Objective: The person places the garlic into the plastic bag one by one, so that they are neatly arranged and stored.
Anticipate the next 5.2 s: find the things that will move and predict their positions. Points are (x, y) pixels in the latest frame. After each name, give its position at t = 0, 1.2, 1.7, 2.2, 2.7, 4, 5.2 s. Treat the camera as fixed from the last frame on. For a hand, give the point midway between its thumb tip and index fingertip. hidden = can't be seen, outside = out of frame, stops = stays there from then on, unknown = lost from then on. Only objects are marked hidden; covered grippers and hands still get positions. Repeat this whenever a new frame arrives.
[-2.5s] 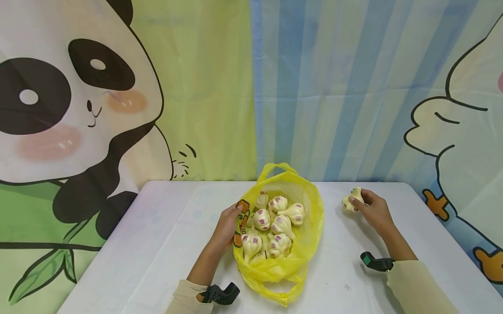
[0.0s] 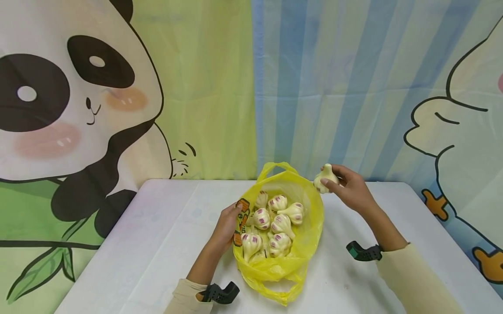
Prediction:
white garlic bulb: (325, 180) (293, 185) (286, 187) (283, 190) (284, 194) (290, 194) (292, 193)
right hand: (322, 173) (289, 181) (281, 182) (276, 186) (277, 190) (283, 184) (305, 168)

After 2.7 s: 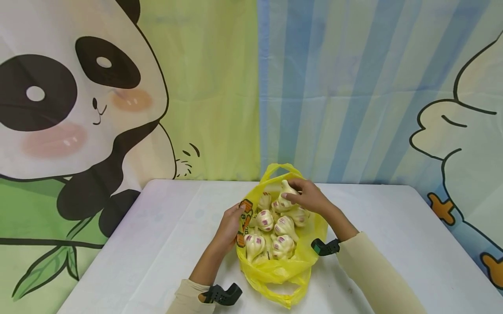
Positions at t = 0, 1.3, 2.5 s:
right hand: (280, 191) (287, 186) (310, 170)

